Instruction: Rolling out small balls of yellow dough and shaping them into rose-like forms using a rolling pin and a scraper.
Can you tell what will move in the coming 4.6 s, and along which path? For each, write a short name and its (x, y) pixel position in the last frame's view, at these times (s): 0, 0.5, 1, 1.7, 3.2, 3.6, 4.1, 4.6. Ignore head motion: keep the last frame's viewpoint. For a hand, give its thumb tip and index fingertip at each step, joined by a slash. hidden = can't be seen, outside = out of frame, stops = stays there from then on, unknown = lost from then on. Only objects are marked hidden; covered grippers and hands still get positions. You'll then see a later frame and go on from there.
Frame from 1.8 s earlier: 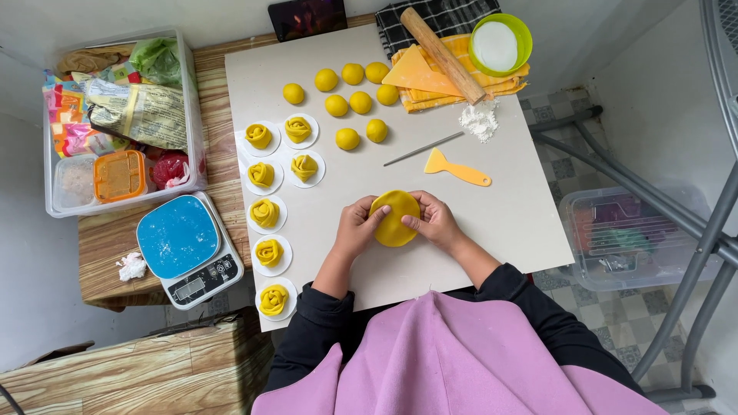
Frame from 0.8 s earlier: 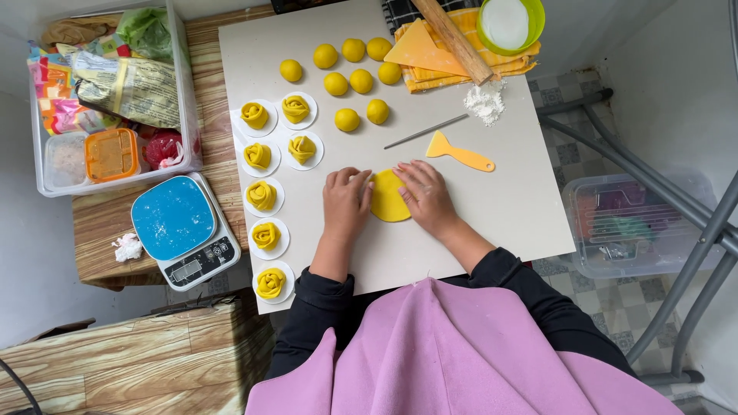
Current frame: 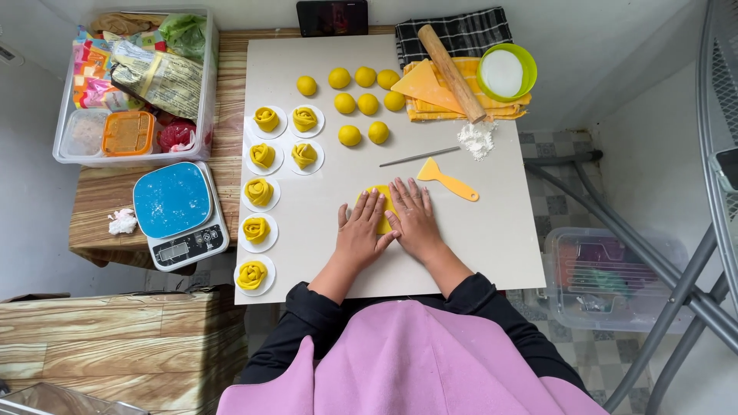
left hand: (398, 231)/(382, 199) (404, 232)/(384, 197) (402, 232)/(385, 197) (401, 229)/(382, 195) (403, 230)/(383, 191) (399, 225)/(378, 189) (380, 221)/(352, 189) (387, 225)/(356, 188)

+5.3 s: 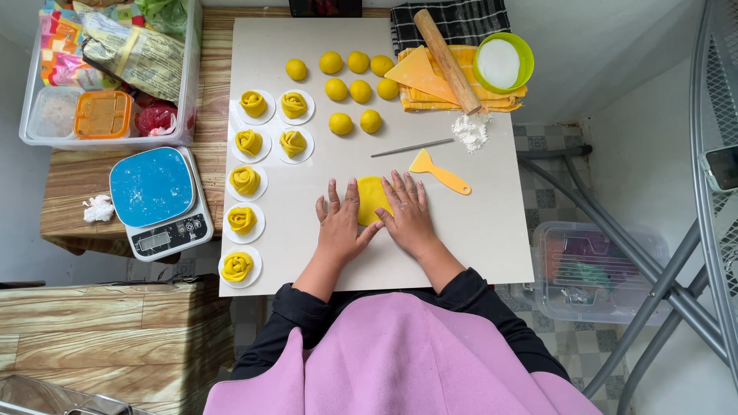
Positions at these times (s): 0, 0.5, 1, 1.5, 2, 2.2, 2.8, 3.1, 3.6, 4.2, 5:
orange plastic scraper with handle: (438, 173) (438, 173) (438, 173) (438, 173) (438, 173) (438, 173) (431, 183) (429, 184) (431, 183) (478, 200) (434, 198)
left hand: (381, 221)/(357, 182) (374, 219)/(347, 176) (353, 212)/(328, 176) (351, 210)/(327, 174) (379, 222)/(359, 187) (383, 224)/(365, 188) (389, 229)/(372, 192) (402, 237)/(388, 197) (408, 239)/(390, 198) (391, 221)/(374, 189) (377, 185)/(370, 176)
right hand: (376, 207)/(381, 179) (354, 232)/(352, 197) (350, 220)/(349, 186) (352, 221)/(355, 185) (437, 199)/(460, 173) (450, 200)/(467, 181) (451, 198)/(456, 192) (450, 198)/(454, 192) (453, 196)/(458, 190) (509, 193)/(506, 187) (431, 203)/(433, 196)

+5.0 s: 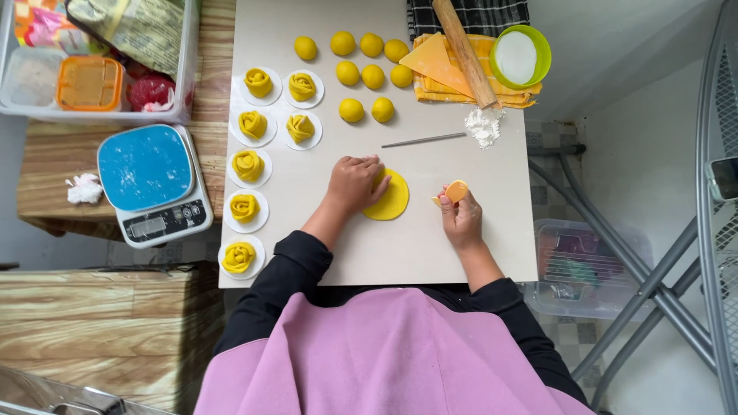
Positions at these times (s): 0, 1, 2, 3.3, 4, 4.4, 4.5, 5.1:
orange plastic scraper with handle: (451, 194) (527, 147) (505, 157) (497, 141) (491, 143) stops
left hand: (390, 177)/(382, 167) (383, 165)/(383, 160) (380, 160)/(383, 155) (429, 231)/(421, 191) (418, 234)/(397, 194) (429, 227)/(400, 182) (421, 221)/(390, 178) (431, 253)/(398, 206)
right hand: (446, 198)/(447, 191) (527, 142)/(570, 148) (512, 154)/(543, 156) (503, 143)/(529, 145) (496, 147)/(510, 150) stops

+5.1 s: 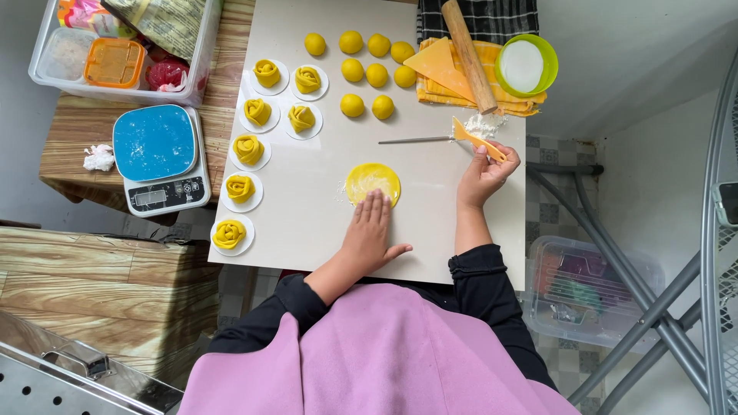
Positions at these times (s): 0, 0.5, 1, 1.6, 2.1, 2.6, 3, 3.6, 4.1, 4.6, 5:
flat yellow dough disc: (372, 187) (374, 182) (375, 188) (378, 193) (375, 198) (373, 197) (372, 198) (369, 199) (371, 196) (363, 202) (364, 201)
orange plastic scraper with handle: (476, 141) (479, 141) (480, 141) (481, 139) (481, 140) (479, 141) (480, 141) (396, 188) (450, 162) stops
left hand: (414, 249)/(387, 200) (408, 190)/(384, 154) (381, 178)/(377, 168) (379, 181)/(379, 177) (387, 196)/(382, 183) (403, 209)/(401, 181) (404, 212)/(386, 175) (317, 179)/(308, 155) (414, 217)/(398, 176) (411, 228)/(401, 188) (400, 217)/(386, 181)
right hand: (486, 148)/(503, 149) (487, 148)/(505, 149) (489, 147)/(508, 149) (489, 146)/(513, 147) (489, 145)/(512, 146) (487, 145)/(511, 145) (492, 146)/(517, 146) (399, 190)/(406, 189) (462, 161)/(472, 157) (463, 154)/(471, 149) (466, 154)/(474, 149)

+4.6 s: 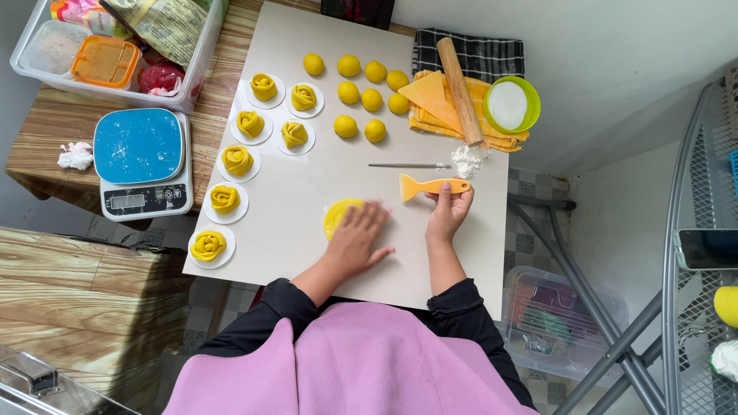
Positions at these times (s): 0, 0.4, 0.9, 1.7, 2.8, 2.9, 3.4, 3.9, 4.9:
left hand: (395, 251)/(388, 210) (386, 239)/(373, 203) (381, 236)/(363, 192) (399, 254)/(396, 212) (381, 222)/(370, 184) (375, 215)/(355, 174) (400, 252)/(397, 209) (377, 208)/(354, 169) (396, 241)/(380, 195)

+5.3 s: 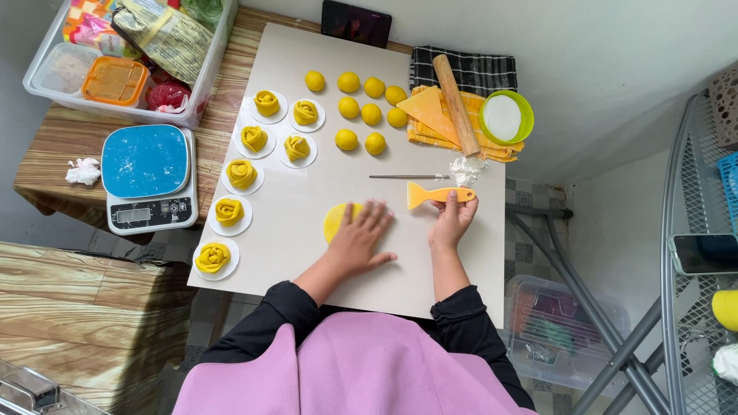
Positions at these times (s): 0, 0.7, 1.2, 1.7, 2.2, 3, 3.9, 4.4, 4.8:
flat yellow dough disc: (349, 227) (351, 228) (366, 222) (369, 224) (368, 227) (361, 226) stops
orange plastic scraper with handle: (439, 195) (440, 194) (441, 195) (441, 195) (442, 196) (441, 202) (425, 220) (405, 235) (389, 240)
left hand: (394, 252)/(386, 209) (357, 212)/(356, 208) (359, 207)/(360, 202) (361, 209)/(360, 202) (362, 205)/(360, 210) (363, 205)/(362, 207) (371, 207)/(362, 210) (366, 203)/(364, 204) (364, 204)/(360, 205)
right hand: (456, 192)/(465, 190) (457, 191)/(466, 190) (458, 191)/(466, 190) (458, 192)/(466, 190) (458, 193)/(467, 191) (457, 196)/(467, 194) (416, 209)/(414, 211) (393, 229)/(403, 219) (380, 238)/(371, 226)

